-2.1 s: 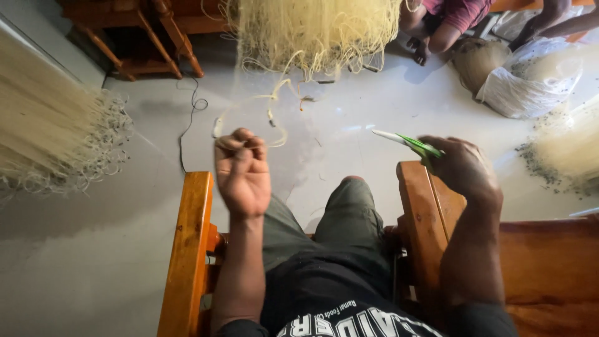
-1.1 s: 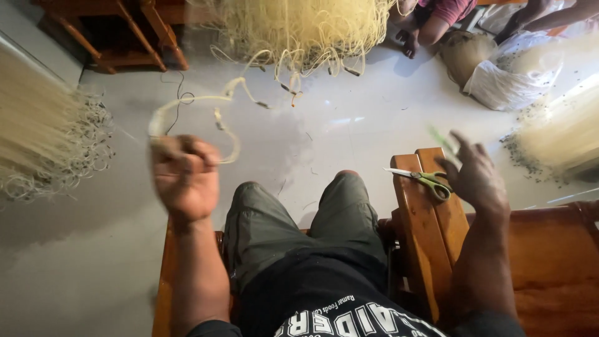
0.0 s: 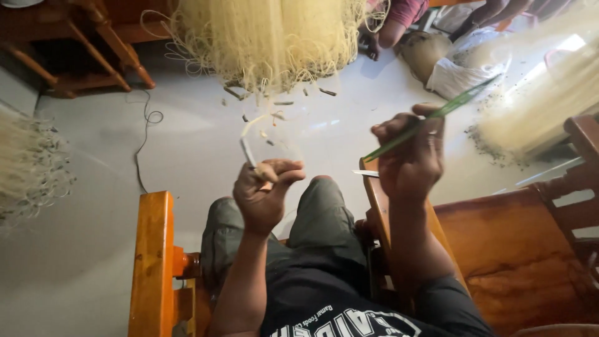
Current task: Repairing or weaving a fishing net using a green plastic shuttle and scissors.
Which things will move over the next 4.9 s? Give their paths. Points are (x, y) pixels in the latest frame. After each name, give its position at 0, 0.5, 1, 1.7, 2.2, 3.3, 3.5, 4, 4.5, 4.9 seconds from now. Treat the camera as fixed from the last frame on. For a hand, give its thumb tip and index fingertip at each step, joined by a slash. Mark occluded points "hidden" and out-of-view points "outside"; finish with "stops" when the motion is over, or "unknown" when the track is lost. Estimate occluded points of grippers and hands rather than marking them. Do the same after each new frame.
green plastic netting shuttle: (431, 118) (442, 127) (448, 125) (420, 124) (419, 123) (354, 132) (351, 134) (362, 135) (381, 132) (383, 134)
pale yellow fishing net with weighted line: (271, 51) (264, 46) (259, 38) (251, 47) (242, 48) (244, 43) (242, 45) (243, 44) (246, 46) (254, 50)
left hand: (302, 173)/(277, 186) (286, 165)/(262, 178) (260, 159)/(237, 170) (212, 165)/(188, 186) (177, 170)/(159, 192) (84, 157)/(78, 183) (82, 162)/(72, 182) (88, 159)/(81, 182) (111, 169)/(99, 194) (111, 173)/(97, 202)
right hand: (435, 125)/(425, 109) (448, 132)/(435, 116) (457, 127)/(446, 112) (429, 123)/(410, 112) (427, 122)/(406, 115) (362, 149)/(353, 121) (359, 150)/(351, 128) (372, 151)/(366, 123) (389, 142)/(372, 121) (392, 142)/(376, 121)

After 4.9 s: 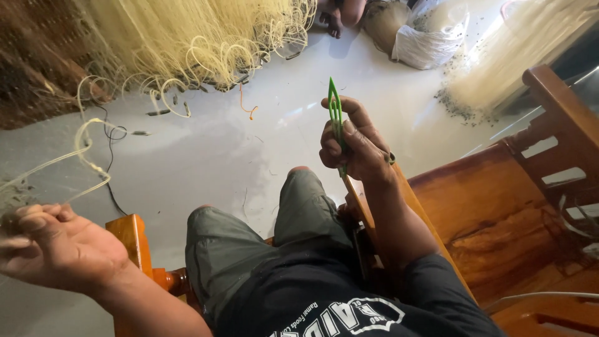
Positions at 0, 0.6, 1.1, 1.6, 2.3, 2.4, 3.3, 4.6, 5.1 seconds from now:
green plastic netting shuttle: (336, 117) (336, 118) (352, 110) (330, 113) (315, 121) (317, 122) (427, 91) (208, 179) (216, 167)
pale yellow fishing net with weighted line: (183, 47) (189, 46) (190, 41) (181, 42) (172, 49) (170, 49) hidden (156, 62) (143, 74)
left hand: (40, 211)/(31, 246) (49, 211)/(41, 242) (59, 200)/(47, 231) (34, 203)/(33, 244) (15, 213)/(22, 244) (18, 205)/(22, 235) unknown
right hand: (346, 125)/(326, 105) (342, 128)/(328, 109) (352, 118)/(331, 110) (328, 127)/(320, 121) (320, 142)/(307, 126) (319, 150)/(302, 123) (456, 86)/(431, 75) (188, 189)/(183, 179) (189, 181)/(190, 178)

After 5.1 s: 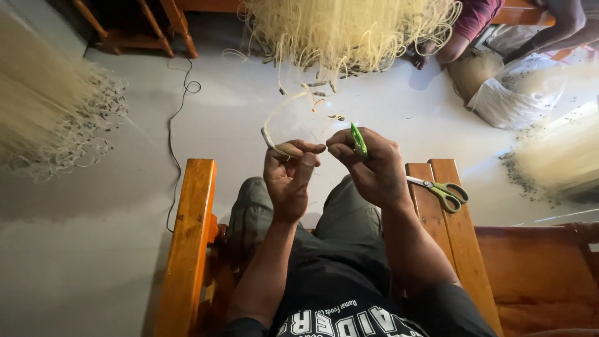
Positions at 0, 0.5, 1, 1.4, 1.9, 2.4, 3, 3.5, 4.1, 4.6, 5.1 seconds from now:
green plastic netting shuttle: (358, 141) (370, 133) (389, 131) (399, 138) (348, 158) (373, 146) (361, 156) (363, 157) (362, 158) (338, 151) (304, 169)
pale yellow fishing net with weighted line: (337, 42) (333, 47) (341, 46) (337, 43) (334, 34) (329, 29) (336, 38) (341, 40) (337, 40) (334, 34) (341, 26)
left hand: (311, 153)/(299, 157) (302, 162)/(290, 157) (303, 155)/(287, 160) (298, 150)/(283, 156) (321, 156)/(304, 161) (317, 156)/(307, 158) (319, 163)/(310, 163) (320, 165)/(311, 164) (321, 166)/(313, 167) (314, 162)/(300, 163) (327, 158)/(312, 154)
right hand: (329, 145)/(330, 143) (327, 148)/(328, 145) (347, 138)/(348, 137) (358, 143)/(360, 139) (328, 156)/(329, 149) (329, 151)/(331, 147) (326, 162)/(329, 159) (327, 164)/(329, 162) (327, 166)/(328, 161) (353, 146)/(355, 139) (318, 161)/(311, 158)

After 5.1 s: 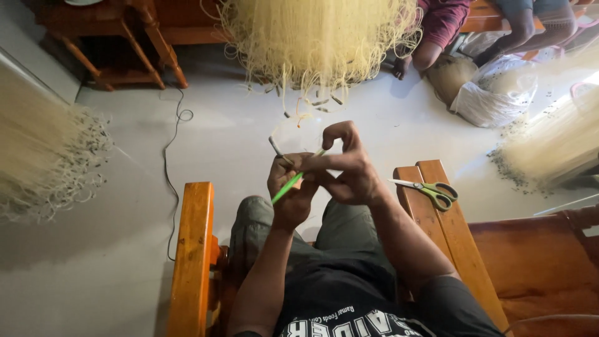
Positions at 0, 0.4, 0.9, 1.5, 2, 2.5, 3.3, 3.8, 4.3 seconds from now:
green plastic netting shuttle: (296, 179) (275, 250) (311, 167) (395, 164) (353, 178) (332, 210) (329, 207) (326, 169) (295, 163)
pale yellow fishing net with weighted line: (316, 49) (317, 45) (323, 40) (318, 42) (301, 52) (301, 56) (299, 61) (315, 56) (317, 57)
left hand: (318, 168)/(303, 166) (283, 154)/(273, 158) (289, 161)/(274, 164) (248, 139)/(239, 144) (202, 125)/(193, 131) (187, 129)/(177, 135) (182, 140)/(166, 146) (234, 165)/(225, 164) (254, 173)/(249, 169)
right hand: (308, 171)/(301, 169) (302, 245)/(292, 242) (324, 174)/(318, 169) (391, 163)/(371, 146) (346, 187)/(342, 192) (329, 216)/(336, 224) (335, 214)/(341, 220) (314, 180)/(316, 169) (265, 171)/(265, 165)

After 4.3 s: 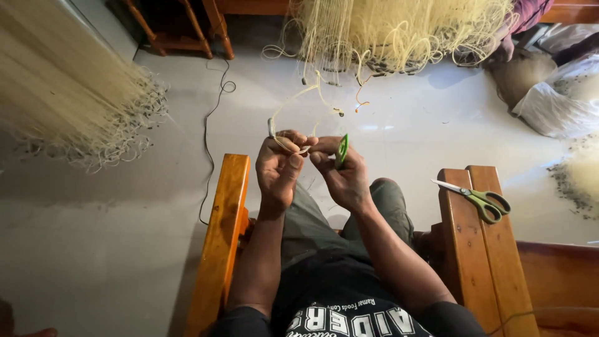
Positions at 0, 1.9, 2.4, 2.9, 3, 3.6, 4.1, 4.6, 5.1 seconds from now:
green plastic netting shuttle: (342, 152) (578, 242) (544, 202) (521, 174) (518, 170) (330, 138) (325, 155) (447, 297) (456, 244)
pale yellow fishing net with weighted line: (388, 39) (368, 31) (374, 31) (380, 29) (380, 31) (382, 34) (392, 27) (394, 24) (390, 31)
left hand: (299, 156)/(294, 151) (240, 89)/(221, 106) (229, 87)/(212, 93) (227, 100)/(217, 100) (231, 137)/(233, 112) (265, 209)/(293, 151) (256, 195)/(311, 143) (282, 173)/(314, 142) (310, 166)/(288, 133)
right hand: (309, 155)/(310, 149) (567, 252)/(551, 241) outside (564, 174)/(562, 170) (538, 160)/(518, 155) (351, 128)/(359, 124) (341, 160)/(342, 128) (397, 265)/(390, 260) (413, 234)/(394, 223)

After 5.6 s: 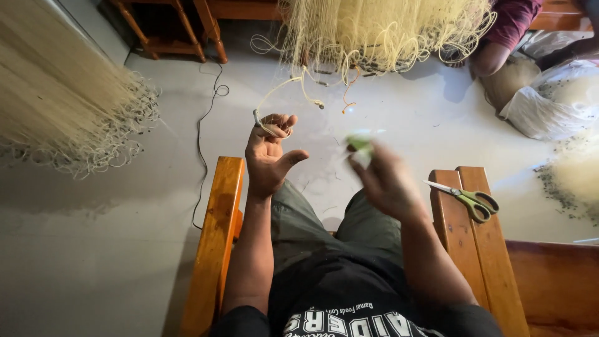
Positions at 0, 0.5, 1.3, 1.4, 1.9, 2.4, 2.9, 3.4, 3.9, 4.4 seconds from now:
green plastic netting shuttle: (359, 145) (494, 206) (492, 219) (414, 212) (329, 141) (329, 153) (374, 264) (329, 229) (480, 265) (439, 275)
pale yellow fishing net with weighted line: (376, 39) (373, 42) (372, 43) (374, 41) (370, 39) (371, 36) (374, 42) (370, 53) stops
left hand: (309, 155)/(284, 137) (295, 140)/(284, 137) (279, 116)/(266, 129) (259, 120)/(264, 129) (247, 173)/(293, 149) (251, 159)/(318, 149) (263, 176)/(320, 146) (286, 170)/(303, 151) (295, 165)/(297, 150) (288, 164)/(288, 148)
right hand: (348, 160)/(354, 160) (415, 216)/(403, 203) (421, 205)/(423, 214) (370, 213)/(365, 207) (344, 140)/(348, 135) (341, 158)/(355, 134) (359, 225)/(360, 228) (329, 227)/(321, 229) (409, 243)/(408, 233) (403, 273)/(384, 276)

